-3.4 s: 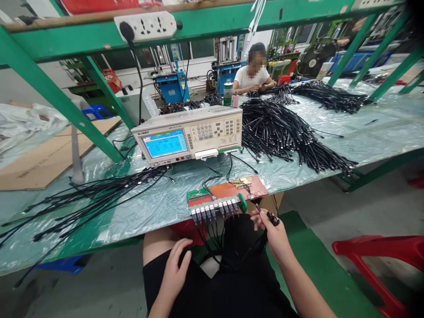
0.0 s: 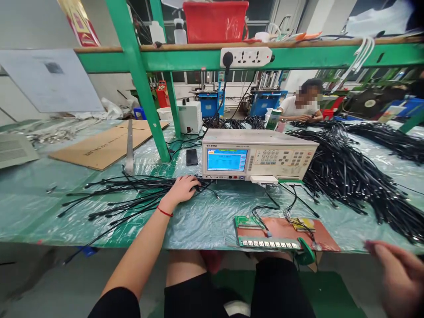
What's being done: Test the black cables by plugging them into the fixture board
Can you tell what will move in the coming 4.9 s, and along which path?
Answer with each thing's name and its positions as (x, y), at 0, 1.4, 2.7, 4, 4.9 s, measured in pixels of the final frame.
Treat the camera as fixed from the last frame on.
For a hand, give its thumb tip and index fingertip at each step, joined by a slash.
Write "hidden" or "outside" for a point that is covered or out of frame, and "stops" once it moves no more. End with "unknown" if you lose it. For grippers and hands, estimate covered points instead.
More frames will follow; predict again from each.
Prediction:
bundle of black cables: (149, 190) (146, 191) (154, 188) (159, 187) (159, 186)
left hand: (195, 189)/(202, 187) (166, 186)/(171, 185) (177, 180)/(182, 176) (175, 177)/(174, 181) (182, 183)/(176, 187)
right hand: (377, 241)/(370, 241) (185, 186)/(184, 186) (184, 175)/(181, 175) (187, 184)/(185, 180) (206, 186)/(203, 183)

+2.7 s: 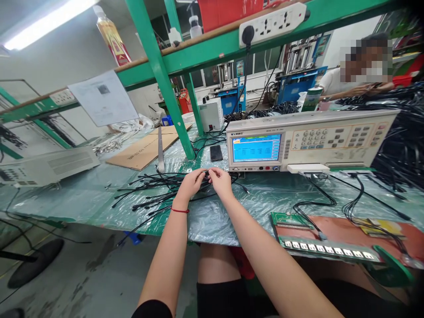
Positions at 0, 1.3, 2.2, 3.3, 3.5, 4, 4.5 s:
bundle of black cables: (182, 183) (187, 182) (186, 181) (193, 180) (193, 180) (196, 175) (198, 175)
left hand: (202, 174)/(208, 171) (200, 171)/(200, 175) (208, 177)/(203, 181) (213, 176)/(217, 174) (212, 175)/(214, 174) (204, 169)/(206, 169) (202, 167)/(203, 168)
right hand: (209, 169)/(207, 170) (213, 178)/(210, 174) (233, 180)/(230, 177) (214, 174)/(214, 178) (217, 168)/(213, 174) (211, 169)/(211, 175) (208, 175)/(205, 179)

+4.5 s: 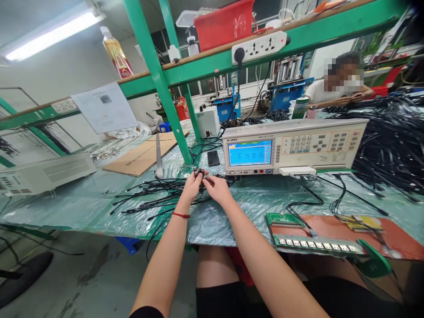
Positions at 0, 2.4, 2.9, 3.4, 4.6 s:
bundle of black cables: (197, 179) (195, 182) (193, 181) (197, 179) (170, 178)
left hand: (201, 172)/(202, 172) (205, 181)/(205, 179) (197, 177)/(200, 179) (198, 182)/(203, 181) (178, 171)/(183, 179)
right hand: (206, 179)/(204, 183) (204, 178)/(202, 182) (215, 180)/(214, 177) (215, 180)/(213, 181) (198, 187)/(197, 188)

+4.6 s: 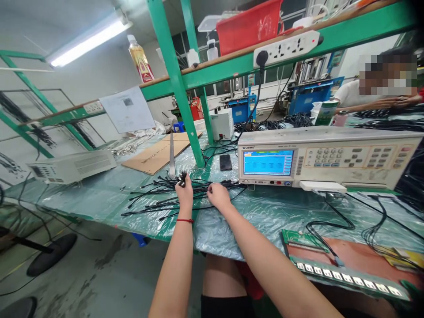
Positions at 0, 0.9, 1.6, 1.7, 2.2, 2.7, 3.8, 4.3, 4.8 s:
bundle of black cables: (182, 180) (193, 177) (198, 178) (201, 180) (202, 181) (202, 178) (167, 248) outside outside
left hand: (190, 174)/(194, 183) (198, 175)/(200, 174) (198, 182)/(202, 178) (200, 183)/(204, 180) (200, 185)/(206, 181) (204, 181)/(204, 178) unknown
right hand: (208, 191)/(208, 192) (212, 177)/(207, 177) (208, 186)/(206, 188) (209, 186)/(207, 189) (211, 181)/(207, 181) (209, 172)/(209, 169) (202, 193)/(207, 183) (195, 232)/(188, 230) outside

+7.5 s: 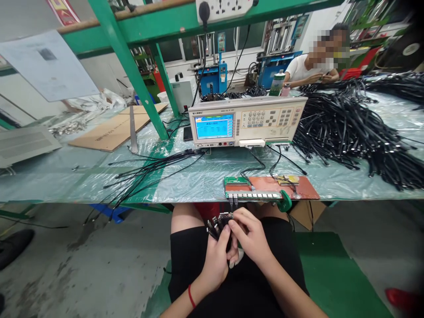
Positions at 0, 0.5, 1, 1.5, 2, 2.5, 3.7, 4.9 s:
bundle of black cables: (220, 228) (220, 226) (223, 227) (219, 227) (222, 225) (230, 223) (228, 222) (236, 221)
left hand: (228, 225)/(231, 232) (230, 223)/(236, 236) (237, 223)/(239, 242) (233, 221)/(236, 223) (235, 224)/(236, 240) (242, 222)/(245, 226) (238, 221)/(245, 225) (245, 223)/(244, 227)
right hand: (234, 219)/(231, 223) (243, 202)/(239, 216) (239, 198)/(240, 215) (251, 209)/(245, 217) (244, 200)/(245, 214) (252, 214)/(245, 216) (274, 207)/(264, 211) (256, 199)/(256, 213)

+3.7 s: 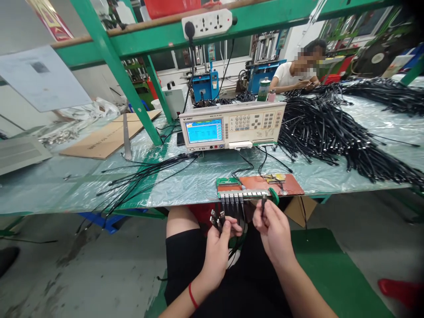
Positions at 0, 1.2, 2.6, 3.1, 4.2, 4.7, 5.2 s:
bundle of black cables: (219, 221) (227, 219) (230, 218) (234, 220) (239, 216) stops
left hand: (229, 219)/(236, 222) (235, 220)/(235, 225) (239, 224)/(240, 227) (242, 223)/(242, 222) (246, 227)/(244, 230) (246, 226)/(250, 234) (245, 226)/(250, 235)
right hand: (261, 203)/(252, 207) (246, 198)/(247, 211) (252, 198)/(251, 211) (247, 213)/(242, 220) (246, 224)/(240, 222) (267, 200)/(262, 212) (262, 200)/(261, 213)

